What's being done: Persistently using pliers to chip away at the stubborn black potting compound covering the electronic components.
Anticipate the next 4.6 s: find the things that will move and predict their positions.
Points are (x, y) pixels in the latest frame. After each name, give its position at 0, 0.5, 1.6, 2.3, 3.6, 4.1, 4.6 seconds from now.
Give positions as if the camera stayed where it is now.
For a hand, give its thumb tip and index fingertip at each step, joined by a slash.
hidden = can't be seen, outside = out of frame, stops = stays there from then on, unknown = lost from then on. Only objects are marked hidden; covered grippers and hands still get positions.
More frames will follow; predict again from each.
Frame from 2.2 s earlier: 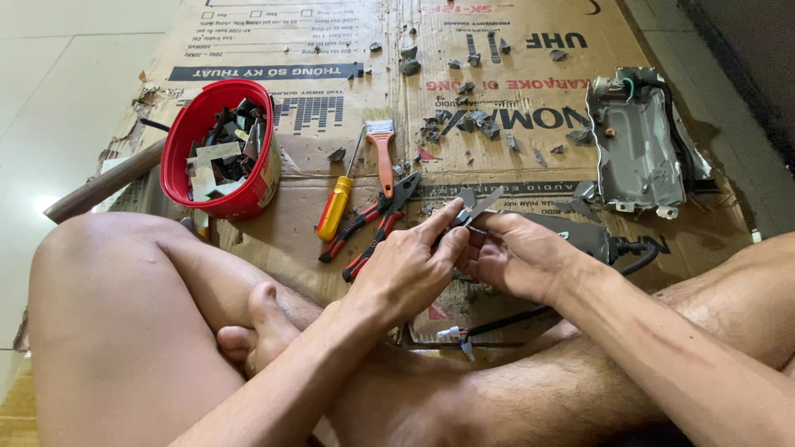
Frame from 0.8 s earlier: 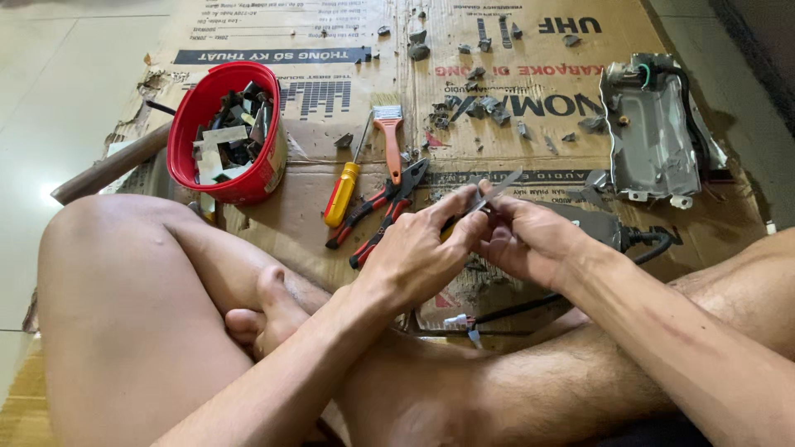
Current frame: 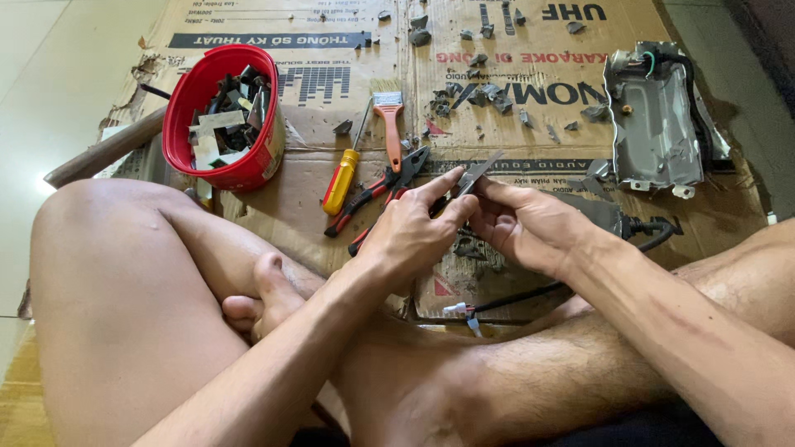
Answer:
yellow utility knife: (457, 194) (449, 199) (424, 162) (411, 197) stops
small screwdriver with amber handle: hidden hidden hidden (406, 262) hidden (416, 196) (420, 187)
potted circuit board with black cable: (584, 215) (584, 215) (584, 215) (524, 209) (534, 223) (534, 213) (539, 205)
small dark gray component: (471, 184) (475, 182) (453, 188) hidden hidden hidden hidden
left hand: (467, 195)/(465, 167) (467, 194)/(457, 176) (439, 168)/(417, 143) (274, 113)/(275, 95) (435, 208)/(440, 217) (441, 192)/(434, 199) (438, 179)/(428, 187)
right hand: (486, 183)/(473, 180) (480, 184)/(479, 181) (458, 198)/(449, 185) (468, 186)/(483, 175) (473, 247)/(492, 198) (462, 254)/(490, 203) (463, 255)/(493, 203)

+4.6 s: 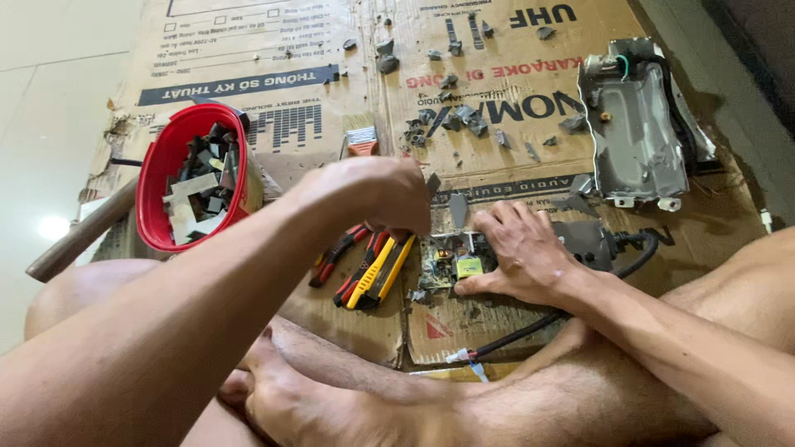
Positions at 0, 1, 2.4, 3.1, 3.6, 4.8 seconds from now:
small screwdriver with amber handle: (400, 232) (432, 268) hidden hidden (405, 326) (405, 279)
potted circuit board with black cable: (517, 252) (520, 250) (519, 253) (529, 241) (530, 246) (516, 252)
left hand: (415, 227)/(406, 234) (442, 293)/(437, 264) (397, 295)/(387, 278) (442, 258)/(442, 254) (439, 261)/(427, 263) (411, 318)/(388, 309)
right hand: (451, 293)/(477, 233) (469, 285)/(478, 235) (439, 259)/(446, 225) (476, 277)/(476, 222) (474, 275)/(476, 221) (430, 241)/(469, 225)

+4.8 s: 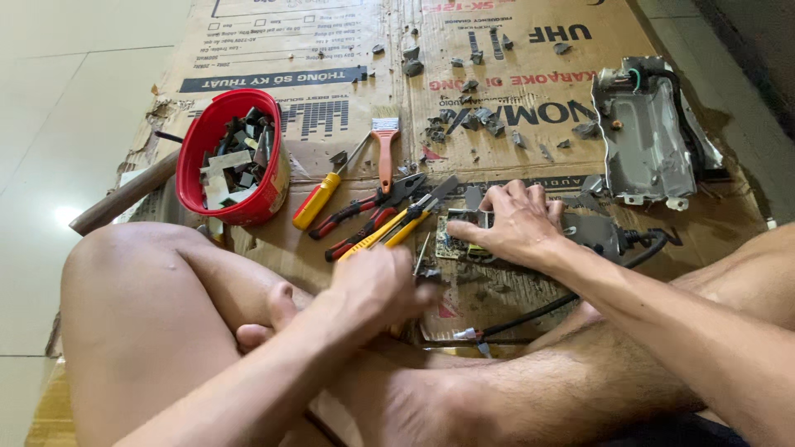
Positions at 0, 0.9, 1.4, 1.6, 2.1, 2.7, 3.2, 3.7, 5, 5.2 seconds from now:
small screwdriver with amber handle: (419, 262) hidden hidden hidden hidden hidden hidden (458, 247) (392, 289) (392, 289)
left hand: (425, 291)/(403, 284) (432, 218)/(425, 223) (441, 209)/(413, 211) (445, 230)/(441, 240) (458, 247)/(454, 256) (465, 254)/(477, 252) (473, 275)/(470, 266) (452, 252)/(461, 251) (401, 234)/(398, 242) (397, 247)/(386, 224)
right hand: (446, 223)/(484, 214) (492, 272)/(493, 211) (477, 277)/(491, 215) (493, 279)/(491, 217) (476, 279)/(493, 213) (472, 280)/(493, 213) (481, 269)/(499, 214) (481, 262)/(495, 207) (421, 254)/(431, 231) (420, 236)/(426, 227)

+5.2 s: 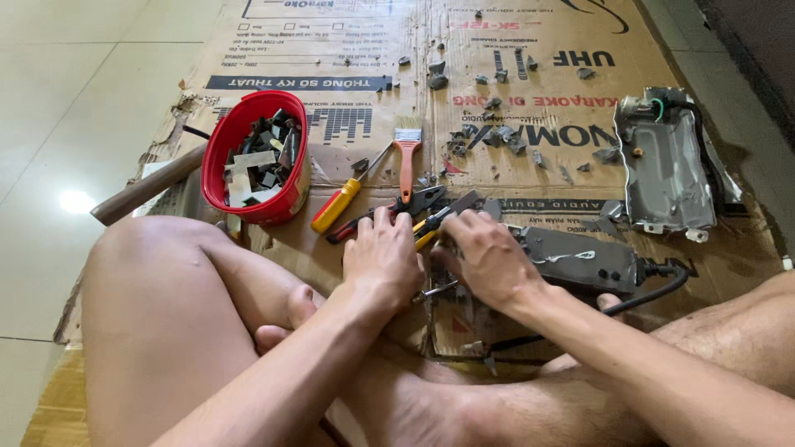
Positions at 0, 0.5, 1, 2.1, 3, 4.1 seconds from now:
yellow utility knife: (427, 228) (427, 228) (427, 228) (441, 210) (474, 237) (464, 236)
small screwdriver with amber handle: (422, 296) (422, 296) (443, 290) hidden hidden hidden
red and black pliers: (393, 211) (424, 205) (398, 232) stops
potted circuit board with black cable: (547, 253) (575, 255) stops
left hand: (414, 257)/(403, 233) (396, 207)/(381, 196) (422, 289)/(419, 283) (434, 227)/(417, 204) (480, 235)/(473, 217) (478, 235)/(478, 219)
right hand: (437, 247)/(442, 238) (493, 224)/(491, 224) (497, 223)/(485, 218) (491, 234)/(479, 225) (488, 232)/(482, 209) (487, 230)/(493, 213)

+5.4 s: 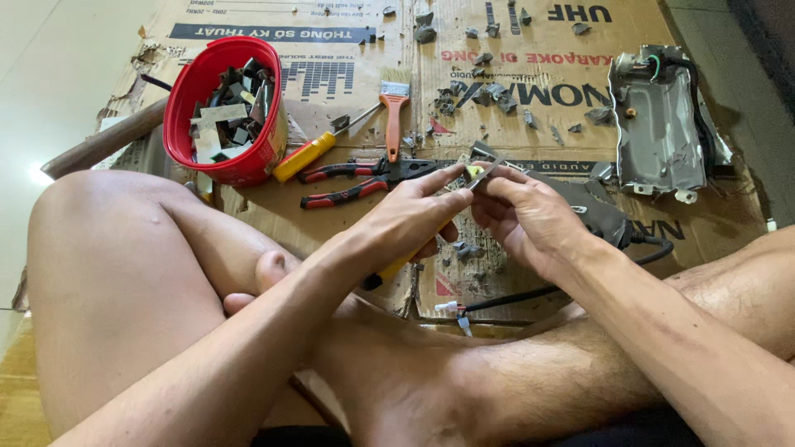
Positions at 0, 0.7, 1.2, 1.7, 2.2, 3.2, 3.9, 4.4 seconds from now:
yellow utility knife: (416, 242) (419, 221) (423, 174) (412, 249) stops
small yellow-taped transformer core: (475, 173) (475, 179) (474, 179) (459, 187) (449, 195) (457, 205) stops
left hand: (471, 195)/(461, 174) (459, 189)/(467, 168) (428, 172)/(416, 145) (452, 193)/(448, 187) (448, 201)/(452, 192) (462, 209)/(455, 201) (461, 202)/(449, 195) (456, 200)/(447, 196)
right hand: (482, 186)/(478, 165) (476, 192)/(478, 173) (470, 196)/(478, 169) (449, 204)/(464, 183) (452, 195)/(453, 197) (458, 206)/(452, 209) (460, 198)/(452, 206) (459, 194)/(452, 199)

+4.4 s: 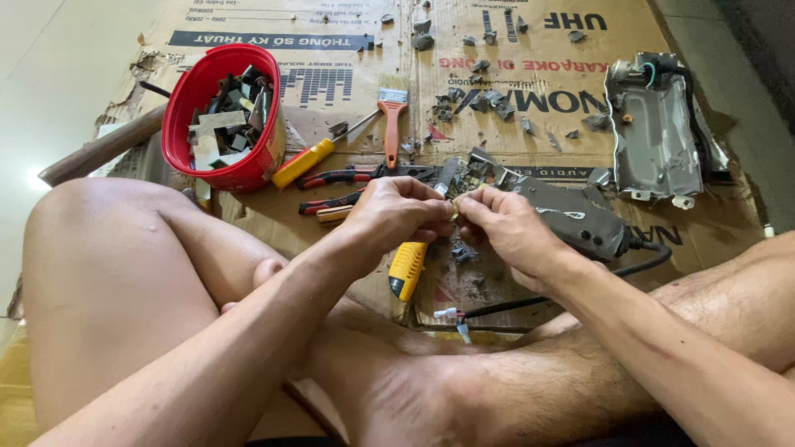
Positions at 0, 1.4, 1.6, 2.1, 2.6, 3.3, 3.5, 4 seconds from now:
yellow utility knife: (410, 257) (437, 195) (464, 184) (393, 275) (398, 270) (398, 273) (398, 272) (386, 283)
small yellow-taped transformer core: (453, 211) (472, 185) (477, 179) stops
left hand: (455, 208)/(446, 203) (428, 222)/(435, 194) (457, 183)/(460, 167) (464, 185)/(471, 165) (465, 188)/(471, 170) (465, 186)/(473, 172) (467, 183)/(473, 170) (470, 189)/(475, 170)
right hand: (458, 201)/(451, 206) (475, 187)/(479, 175) (480, 185)/(484, 173) (488, 175)/(488, 169) stops

